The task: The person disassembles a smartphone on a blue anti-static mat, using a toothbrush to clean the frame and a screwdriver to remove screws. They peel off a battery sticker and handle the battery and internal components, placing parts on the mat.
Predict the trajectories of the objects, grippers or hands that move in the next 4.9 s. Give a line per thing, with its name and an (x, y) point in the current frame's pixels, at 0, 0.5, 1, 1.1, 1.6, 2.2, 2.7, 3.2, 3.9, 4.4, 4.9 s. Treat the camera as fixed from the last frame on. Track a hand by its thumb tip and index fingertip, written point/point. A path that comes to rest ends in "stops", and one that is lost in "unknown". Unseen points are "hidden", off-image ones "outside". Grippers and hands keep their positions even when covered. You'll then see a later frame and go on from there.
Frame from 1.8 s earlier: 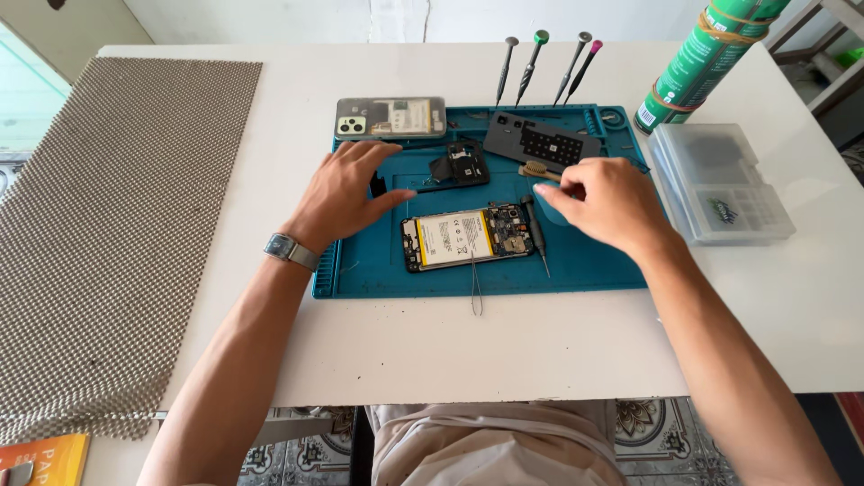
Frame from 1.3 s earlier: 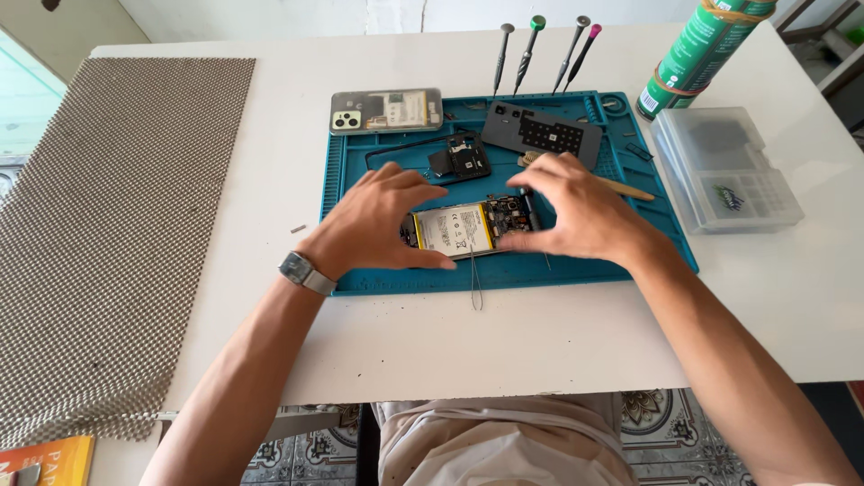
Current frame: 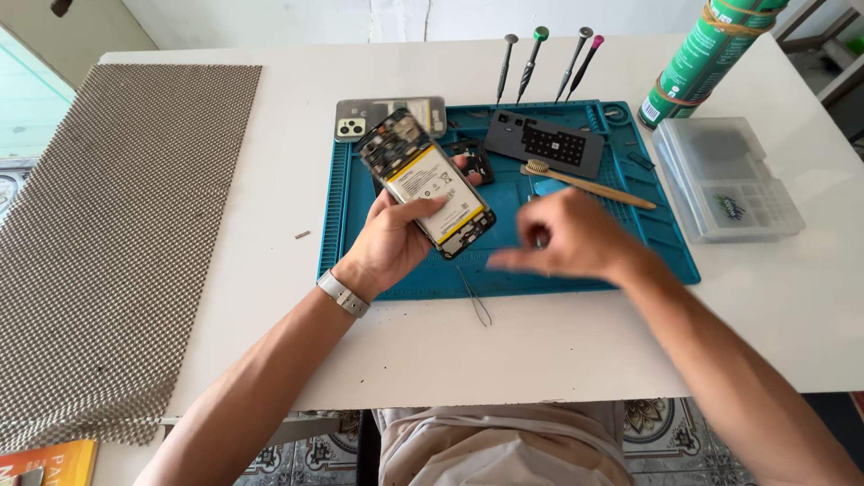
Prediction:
opened smartphone body with battery: (427, 184) (385, 190) (403, 191) (413, 201) (469, 231) (450, 206) (451, 200) (452, 194) (447, 183) (437, 184) (424, 175)
bamboo toothbrush: (591, 186) (591, 186) (591, 186) (581, 187) (586, 169) (469, 190) (498, 175) (516, 173) (497, 198) (514, 178) (611, 167)
metal tweezers: (474, 297) (476, 282) (576, 183) (571, 187) (576, 180) (567, 185) stops
left hand: (443, 195)/(450, 152) (340, 155)/(387, 155) (407, 180)/(407, 161) (436, 201)/(426, 168) (508, 300)/(500, 211) (450, 198)/(449, 157) (327, 156)/(439, 132) (438, 202)/(441, 135) (445, 230)/(435, 136) (439, 225)/(425, 137) (351, 159)/(406, 127)
right hand: (497, 268)/(539, 256) (481, 293)/(493, 284) (565, 190)/(574, 176) (570, 196)/(585, 172) (607, 177)/(614, 164) (483, 275)/(501, 190) (488, 254)/(515, 167) (488, 254)/(524, 159) (514, 206)/(513, 197) (523, 185)/(529, 191) (613, 169)/(619, 158)

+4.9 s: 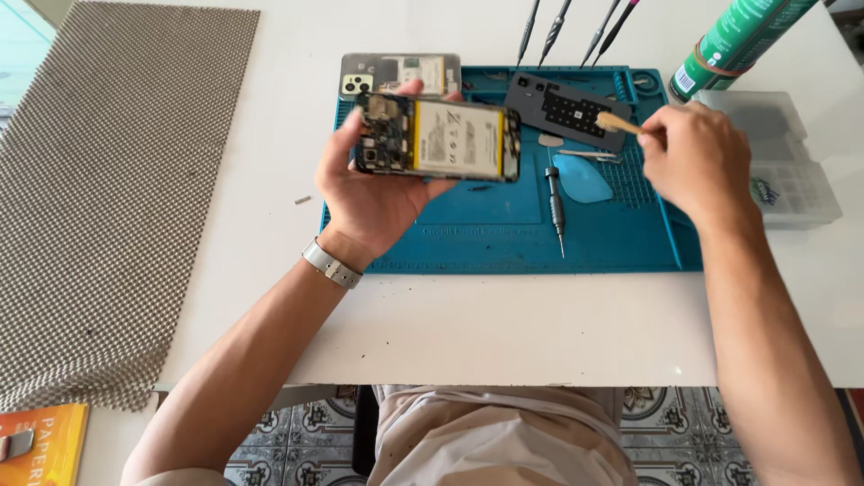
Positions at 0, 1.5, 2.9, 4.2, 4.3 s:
opened smartphone body with battery: (437, 136) (476, 209) (488, 211) (485, 224) (485, 223)
bamboo toothbrush: (644, 134) (681, 136) stops
thin metal pry pick: (549, 139) hidden (596, 163) (521, 203) (522, 208)
left hand: (356, 115)/(418, 79) (471, 206)/(472, 193) (484, 209)/(463, 187) (485, 213)/(458, 197) (481, 213)/(455, 201)
right hand: (640, 137)/(648, 125) (590, 150)/(595, 149) (604, 176)/(603, 153) (524, 198)/(520, 188) (523, 202)/(519, 194)

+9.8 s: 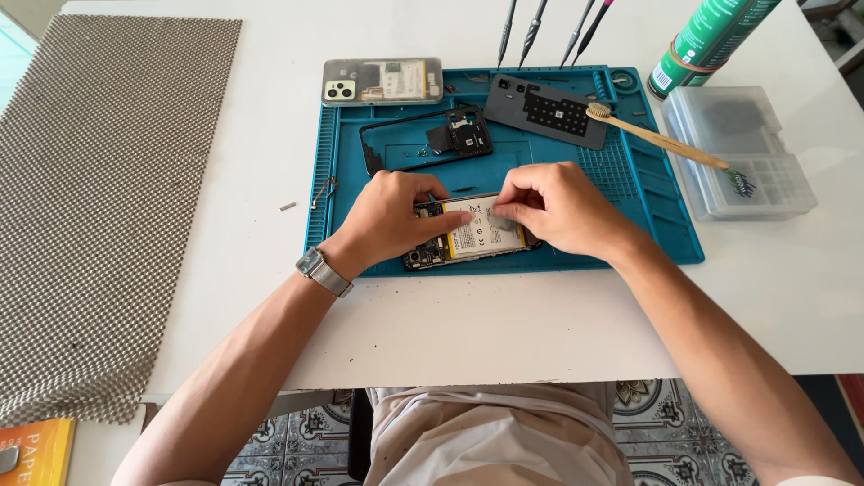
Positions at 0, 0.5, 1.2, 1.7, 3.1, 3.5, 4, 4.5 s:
thin metal pry pick: (502, 219) (501, 213) (503, 210) (502, 211) (486, 216) stops
left hand: (467, 221)/(440, 209) (468, 221)/(441, 209) (468, 223)/(441, 211) (469, 221)/(441, 208) (459, 204)/(441, 209) stops

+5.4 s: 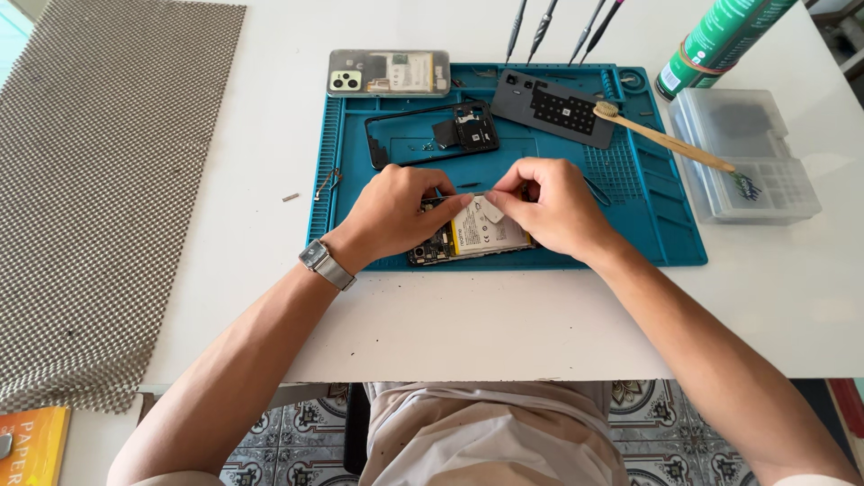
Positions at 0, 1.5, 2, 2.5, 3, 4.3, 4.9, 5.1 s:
thin metal pry pick: (491, 211) (490, 212) (490, 217) (492, 219) (492, 214) (494, 215) (506, 220) (506, 216)
right hand: (490, 202)/(496, 203) (486, 204)/(496, 203) (486, 206)/(493, 208) (487, 207)/(493, 209) (486, 205)/(492, 207) (488, 208)/(496, 207) (502, 209)/(513, 209) (501, 206)/(512, 207)

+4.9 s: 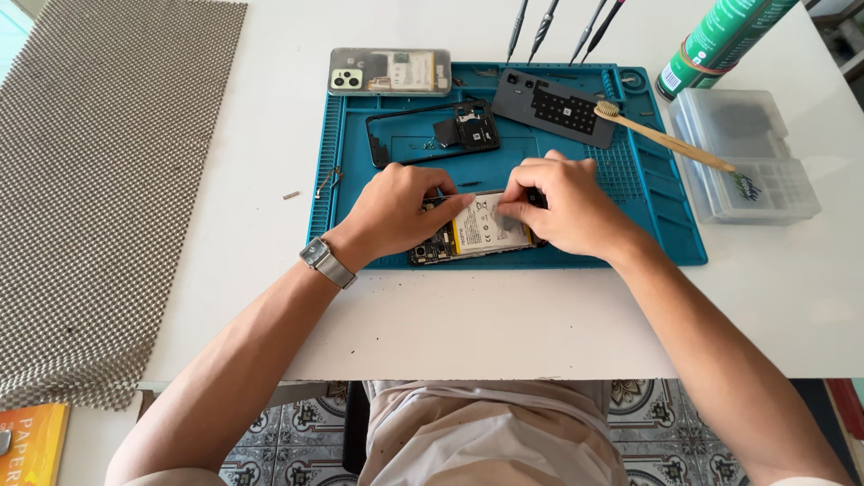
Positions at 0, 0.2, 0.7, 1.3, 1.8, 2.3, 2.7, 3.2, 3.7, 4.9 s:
thin metal pry pick: (506, 219) (506, 214) (511, 211) (512, 210) (510, 213) (507, 219) (503, 224) (507, 208) (615, 99) (546, 159)
left hand: (467, 203)/(446, 206) (470, 202)/(450, 201) (470, 203)/(450, 204) (469, 203)/(449, 204) (469, 203)/(451, 205) (468, 204)/(447, 204) (468, 204)/(445, 207) (470, 203)/(448, 205) (473, 201)/(459, 200) (480, 236)/(460, 198)
right hand: (502, 207)/(513, 208) (501, 204)/(512, 205) (502, 206)/(514, 207) (504, 206)/(514, 208) (504, 210)/(511, 209) (501, 211)/(508, 210) (499, 215)/(507, 213) (503, 206)/(510, 207) (627, 86)/(632, 99) (552, 157)/(554, 153)

